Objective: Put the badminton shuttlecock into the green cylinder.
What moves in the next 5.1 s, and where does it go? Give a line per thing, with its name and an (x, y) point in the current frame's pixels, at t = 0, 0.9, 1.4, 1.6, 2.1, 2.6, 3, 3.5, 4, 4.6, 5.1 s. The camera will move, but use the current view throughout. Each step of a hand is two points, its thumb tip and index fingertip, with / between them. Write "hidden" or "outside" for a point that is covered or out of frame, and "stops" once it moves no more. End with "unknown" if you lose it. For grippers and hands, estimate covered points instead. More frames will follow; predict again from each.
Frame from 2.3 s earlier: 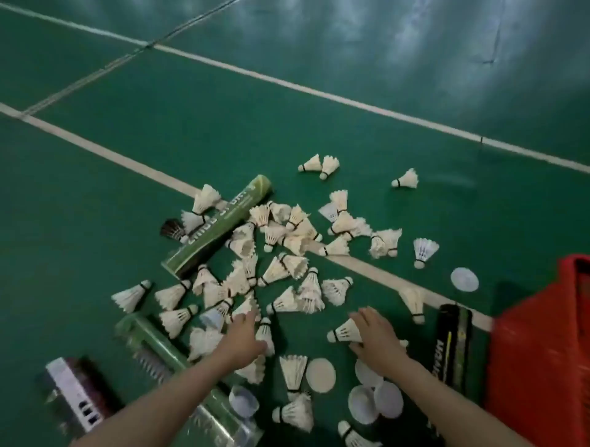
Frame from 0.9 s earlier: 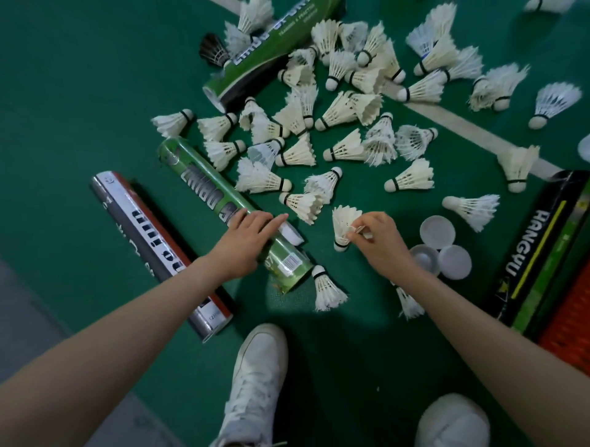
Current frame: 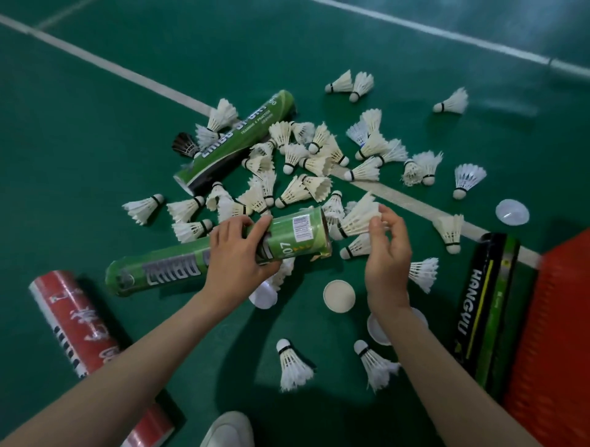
green shuttlecock tube with barcode: (219, 252) (153, 336) (146, 363) (177, 348) (198, 316) (133, 323) (133, 330) (147, 315) (197, 267) (223, 271) (242, 259)
white feather shuttlecock: (292, 366) (292, 366) (315, 312) (327, 277) (330, 263) hidden hidden hidden hidden hidden hidden
white feather shuttlecock: (284, 255) (284, 255) (284, 255) (284, 255) (284, 255) (284, 255) (280, 268) (314, 221) (311, 210) hidden hidden
white feather shuttlecock: (358, 246) (358, 246) (358, 246) (358, 246) (358, 246) (358, 246) (358, 246) (358, 246) (358, 246) (361, 243) (430, 199)
left hand: (277, 263)/(264, 218) (247, 307)/(231, 264) (229, 334)/(208, 293) (257, 328)/(239, 283) (274, 309)/(257, 261) (227, 293)/(205, 253) (223, 296)/(201, 259) (236, 287)/(216, 250) (267, 257)/(247, 220) (299, 262)/(286, 218) (335, 255)/(323, 200)
right hand: (377, 220)/(370, 213) (280, 358)/(307, 341) (302, 322)/(310, 313) (316, 288)/(315, 275) (322, 256)/(325, 229) (305, 260)/(301, 245) (305, 264)/(267, 249) (302, 226)/(318, 220) (308, 200)/(301, 206) (361, 241)/(364, 225) (422, 195)/(433, 174)

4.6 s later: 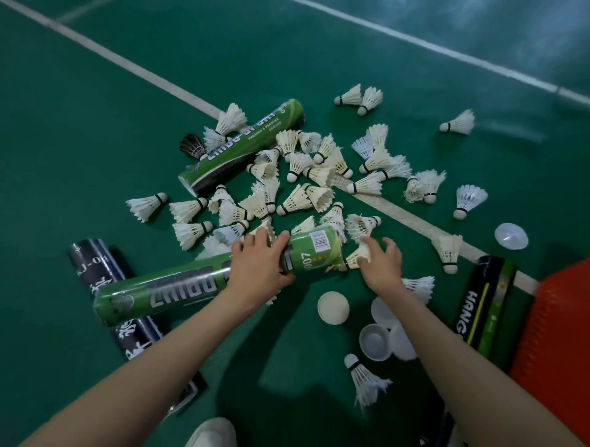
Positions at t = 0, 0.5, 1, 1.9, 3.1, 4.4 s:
green shuttlecock tube with barcode: (218, 276) (235, 262) (207, 252) (242, 282) (229, 316) (223, 318)
white feather shuttlecock: (358, 256) (415, 217) (405, 202) hidden hidden hidden
white feather shuttlecock: (419, 288) (419, 288) (419, 288) (419, 288) (375, 263) hidden
left hand: (295, 271)/(285, 227) (331, 268)/(322, 213) (324, 256)/(313, 185) (329, 279)/(315, 230) (314, 308)/(298, 260) (308, 321)/(302, 273)
right hand: (359, 255)/(362, 238) (420, 215)/(432, 195) (409, 198)/(404, 180) (385, 231)/(370, 222) (387, 254)/(389, 245) (339, 363)/(358, 361)

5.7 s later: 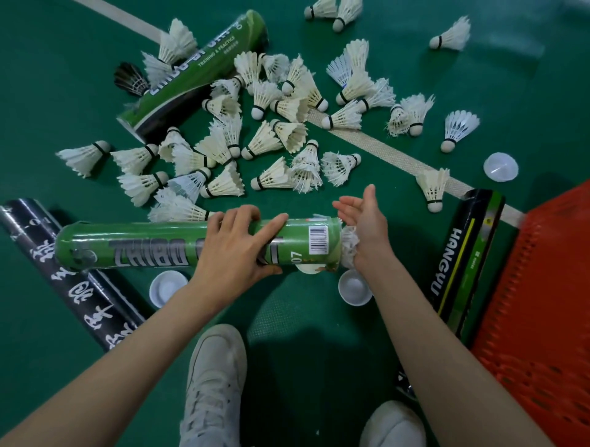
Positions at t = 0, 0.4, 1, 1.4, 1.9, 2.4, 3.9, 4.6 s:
green shuttlecock tube with barcode: (198, 244) (180, 224) (172, 230) (181, 240) (167, 237) (137, 244) (150, 257) (100, 268)
white feather shuttlecock: (339, 167) (332, 165) (340, 177) (338, 203) (318, 196) hidden hidden hidden
white feather shuttlecock: (272, 176) (272, 176) (272, 176) (272, 176) (272, 176) (272, 176) (296, 191) hidden
left hand: (277, 272)/(276, 211) (262, 236)/(255, 183) (257, 234)/(246, 183) (265, 246)/(251, 193) (257, 247)/(246, 193) (237, 225)/(216, 179) (246, 245)/(223, 193) (203, 236)/(173, 192)
right hand: (364, 185)/(331, 200) (333, 160)/(332, 162) (343, 180)/(343, 194) (336, 199)/(329, 204) (322, 192)/(312, 180) (291, 173)/(284, 168) (302, 194)/(303, 171) (230, 252)/(227, 229)

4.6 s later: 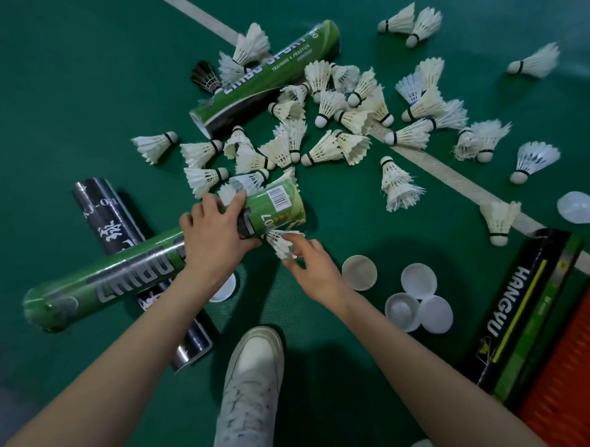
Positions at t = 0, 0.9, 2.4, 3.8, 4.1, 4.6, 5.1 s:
green shuttlecock tube with barcode: (166, 255) (228, 243) (237, 237) (243, 242) (247, 243) (238, 247) (238, 248)
white feather shuttlecock: (403, 193) (403, 193) (396, 215) (390, 230) hidden hidden hidden
white feather shuttlecock: (393, 171) (393, 171) (400, 179) hidden (412, 222) (388, 234) (378, 243)
white feather shuttlecock: (284, 243) (371, 198) hidden hidden hidden hidden hidden
left hand: (261, 238)/(239, 191) (312, 245)/(301, 190) (323, 239)/(312, 187) (320, 264)/(316, 208) (330, 260)/(325, 206) (322, 257)/(317, 205) (323, 258)/(318, 205)
right hand: (284, 258)/(282, 234) (372, 195)/(369, 179) (381, 207)/(409, 182) (405, 199)/(385, 184) (396, 198)/(372, 186) (389, 236)/(392, 222) (395, 246)/(403, 224)

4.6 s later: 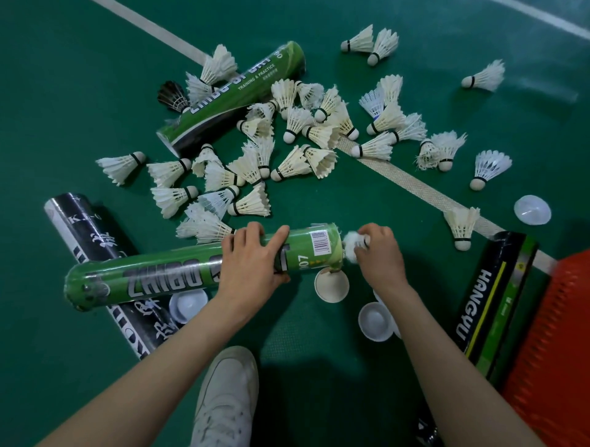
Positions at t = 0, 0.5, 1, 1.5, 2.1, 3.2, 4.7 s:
green shuttlecock tube with barcode: (204, 266) (203, 267) (183, 266) (205, 259) (187, 247) (120, 251) (225, 249)
white feather shuttlecock: (356, 244) (347, 254) (349, 239) (350, 231) hidden hidden hidden
white feather shuttlecock: (252, 203) (252, 203) (252, 203) (252, 203) (252, 203) (279, 208) hidden
left hand: (290, 271)/(283, 220) (291, 272)/(284, 219) (273, 270)/(265, 221) (286, 271)/(280, 219) (277, 255)/(269, 205) (215, 225)/(192, 184) (314, 258)/(313, 209)
right hand: (358, 246)/(360, 232) (364, 255)/(371, 233) (346, 249)/(351, 246) (354, 215)/(347, 201) (337, 200)/(328, 189) (281, 217)/(285, 211) (357, 227)/(363, 210)

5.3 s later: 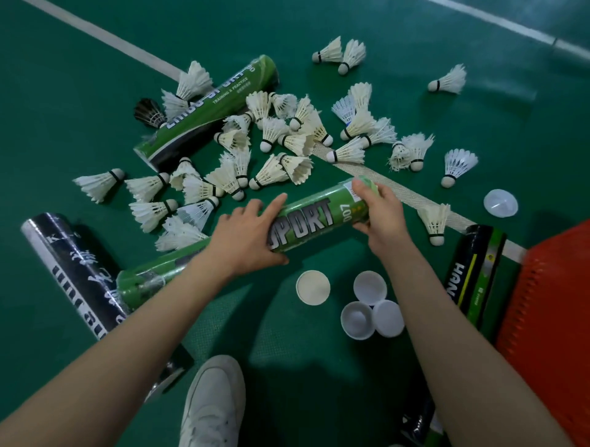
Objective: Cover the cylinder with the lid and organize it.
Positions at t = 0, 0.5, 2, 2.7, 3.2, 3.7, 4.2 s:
green shuttlecock tube with barcode: (248, 242) (264, 224) (196, 279) (200, 293) (208, 296) (240, 288) (237, 274)
translucent white plastic lid: (358, 320) (358, 320) (358, 320) (355, 321) (386, 292) (370, 269) (369, 257)
left hand: (291, 257)/(285, 188) (273, 197)/(248, 204) (275, 286)/(268, 240) (269, 308)/(268, 261) (274, 310)/(271, 261) (294, 306)/(284, 256) (300, 288)/(289, 242)
right hand: (353, 182)/(359, 181) (276, 258)/(287, 244) (360, 273)/(366, 267) (346, 326)/(362, 303) (391, 283)/(389, 277) (380, 249)/(361, 235) (373, 231)/(363, 221)

